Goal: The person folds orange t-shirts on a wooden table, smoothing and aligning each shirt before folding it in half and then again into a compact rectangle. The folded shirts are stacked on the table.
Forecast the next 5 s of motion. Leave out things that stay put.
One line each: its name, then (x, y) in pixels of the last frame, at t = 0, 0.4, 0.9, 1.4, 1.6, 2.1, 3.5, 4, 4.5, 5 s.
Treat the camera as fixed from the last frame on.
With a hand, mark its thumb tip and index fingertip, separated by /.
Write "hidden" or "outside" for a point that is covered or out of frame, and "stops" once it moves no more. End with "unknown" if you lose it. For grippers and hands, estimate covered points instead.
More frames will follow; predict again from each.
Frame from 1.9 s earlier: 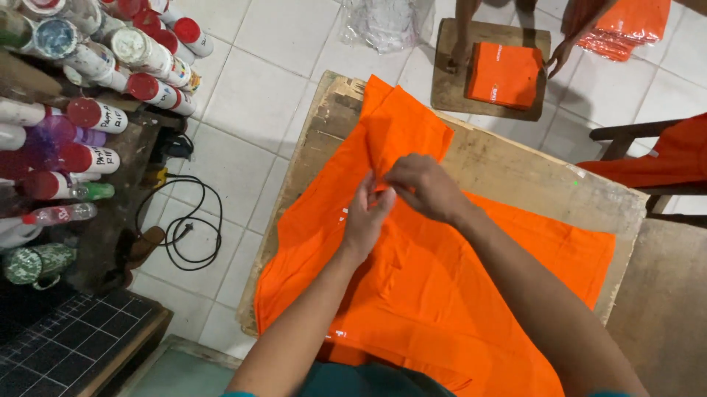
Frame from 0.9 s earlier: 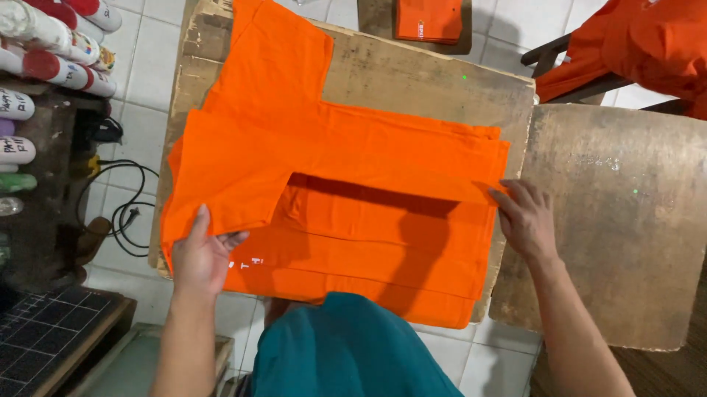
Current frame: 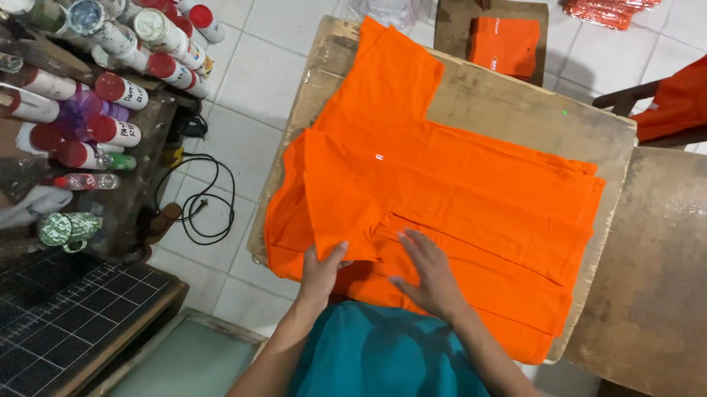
orange printed t-shirt: (425, 226) (398, 222) (395, 209) (388, 208) (391, 209) (398, 211) (405, 218) (417, 221) (427, 221) (427, 225)
left hand: (346, 240)/(342, 231) (317, 227)/(309, 218) (378, 197)/(382, 160) (278, 152)/(274, 143) (306, 139)/(300, 146) (369, 219)/(387, 197) (311, 238)/(320, 239) (389, 228)/(396, 201) (409, 212)/(428, 204) (405, 216)/(429, 202)
right hand: (392, 280)/(399, 239) (358, 264)/(339, 241) (325, 254)/(329, 240) (325, 251)/(326, 235) (333, 253)/(325, 235) (337, 270)/(328, 243) (372, 253)/(371, 247) (467, 248)/(482, 230) (492, 252)/(491, 215) (564, 283)/(563, 247)

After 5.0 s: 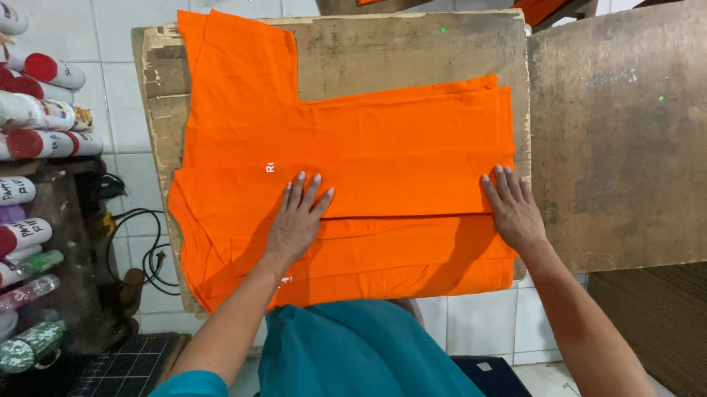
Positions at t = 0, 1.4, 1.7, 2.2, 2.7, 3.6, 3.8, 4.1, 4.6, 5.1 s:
orange printed t-shirt: (342, 215) (341, 215) (346, 221) (316, 234) (318, 232) (311, 241) (263, 250) (236, 247) (217, 247) (252, 224)
left hand: (315, 218)/(331, 193) (482, 264)/(495, 248) (491, 246)/(490, 253) (438, 250)/(420, 253) (422, 260)/(436, 261) (423, 297)/(407, 259) (361, 307)/(351, 292) (208, 291)/(238, 293) (198, 293)/(215, 309) (319, 274)/(328, 274)
right hand: (498, 211)/(483, 178) (498, 155)/(503, 146) (506, 156)/(489, 142) (423, 177)/(426, 164) (426, 152)/(426, 147) (432, 173)/(414, 183) (267, 186)/(287, 195) (217, 188)/(223, 183) (195, 171)/(203, 169) (288, 170)/(294, 170)

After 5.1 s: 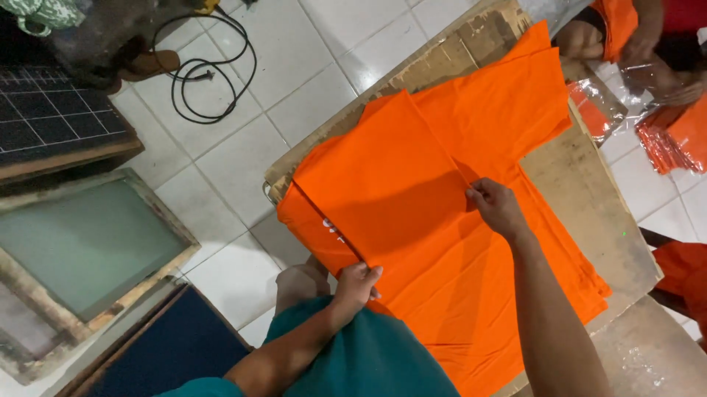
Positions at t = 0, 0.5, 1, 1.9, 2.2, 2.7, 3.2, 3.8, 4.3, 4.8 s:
orange printed t-shirt: (382, 182) (378, 183) (465, 229) (415, 232) (411, 235) (408, 222) (430, 364) outside outside outside
left hand: (381, 269)/(371, 270) (323, 200)/(319, 207) (365, 251)/(372, 239) (454, 204)/(455, 168) (403, 245)/(403, 212) (367, 254)/(352, 245) (454, 382)/(443, 376) outside (457, 354)/(461, 323) (384, 313)/(389, 275)
right hand: (467, 192)/(467, 195) (407, 132)/(418, 121) (574, 299)/(587, 281) (483, 220)/(513, 205) (447, 281)/(473, 265) (434, 290)/(443, 307) outside outside outside (450, 389)/(476, 381)

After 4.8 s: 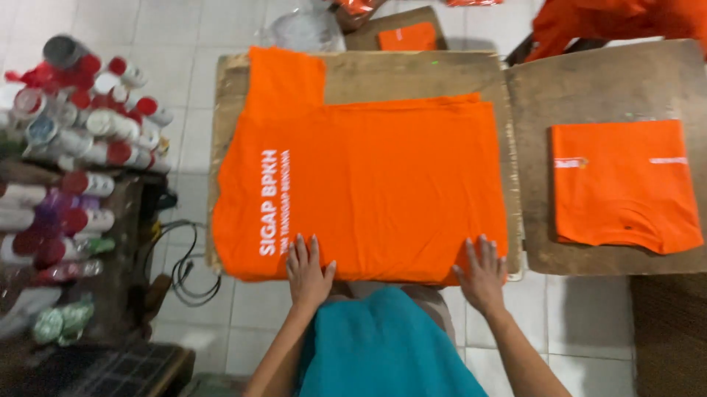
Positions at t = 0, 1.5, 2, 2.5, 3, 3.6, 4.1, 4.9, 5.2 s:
orange printed t-shirt: (365, 190) (350, 194) (359, 195) (363, 200) (374, 198) (326, 234) (342, 197) (355, 184) (353, 181)
left hand: (334, 263)/(313, 239) (221, 280)/(221, 278) (235, 281)/(235, 281) (234, 286)/(233, 297) (294, 327)/(287, 309) (235, 345)/(250, 344) (212, 311)/(228, 307) (245, 178)/(234, 205) (252, 181)/(252, 181)
right hand: (456, 266)/(467, 241) (469, 283)/(497, 262) (470, 279)/(499, 259) (473, 276)/(499, 258) (490, 281)/(498, 255) (342, 317)/(328, 274) (478, 291)/(471, 269) (500, 212)/(501, 222) (496, 211)/(501, 225)

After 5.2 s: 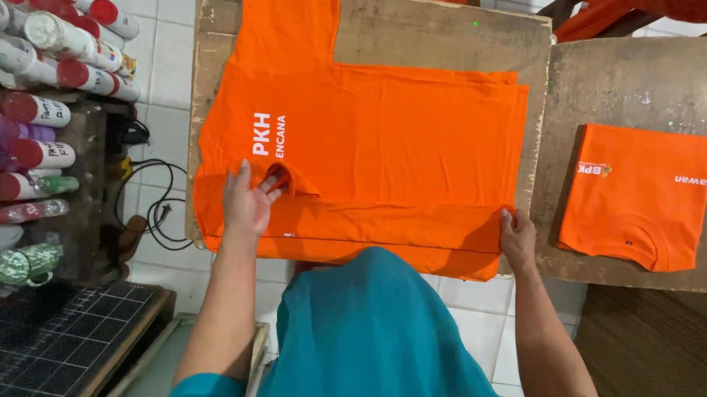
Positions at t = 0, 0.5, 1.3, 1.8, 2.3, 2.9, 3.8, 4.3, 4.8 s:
orange printed t-shirt: (359, 160) (357, 159) (354, 158) (348, 161) (363, 164) (374, 159) (361, 153) (359, 155) (360, 160)
left hand: (244, 161)/(244, 159) (176, 213)/(176, 208) (197, 239)/(200, 234) (187, 238)/(190, 236) (200, 233)/(203, 237) (192, 230)/(194, 224) (216, 228)/(207, 216) (300, 235)/(297, 203) (304, 183)/(299, 150)
right hand: (507, 209)/(508, 224) (428, 198)/(433, 181) (289, 127)/(300, 121) (285, 115)/(298, 113) (400, 165)/(413, 172) (500, 214)/(507, 210) (501, 220)/(511, 235) (405, 223)/(429, 201) (361, 173)/(371, 154)

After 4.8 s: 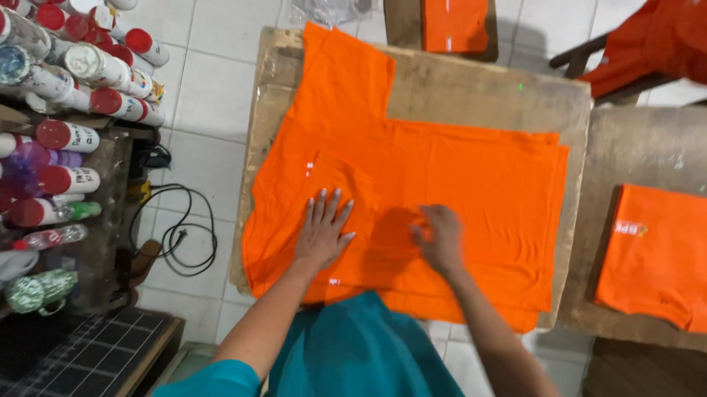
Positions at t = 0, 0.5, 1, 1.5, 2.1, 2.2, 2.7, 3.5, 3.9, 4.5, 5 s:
orange printed t-shirt: (403, 210) (389, 199) (390, 189) (398, 207) (411, 222) (418, 234) (419, 243) (382, 253) (365, 245) (373, 235) (379, 232)
left hand: (355, 235)/(352, 203) (351, 206)/(354, 174) (358, 176)/(347, 149) (341, 109)/(344, 117) (312, 172)/(329, 177) (314, 214)/(329, 217) (325, 259)/(323, 253) (309, 269)/(302, 293) (325, 228)/(319, 196) (236, 203)/(211, 174) (284, 267)/(305, 265)
right hand: (409, 226)/(418, 208) (389, 102)/(391, 100) (374, 59)/(369, 55) (403, 150)/(408, 134) (573, 186)/(568, 179) (576, 215)/(566, 200) (558, 249)/(543, 232) (342, 279)/(317, 253) (326, 285)/(314, 273) (316, 284)/(303, 267) (352, 276)/(349, 268)

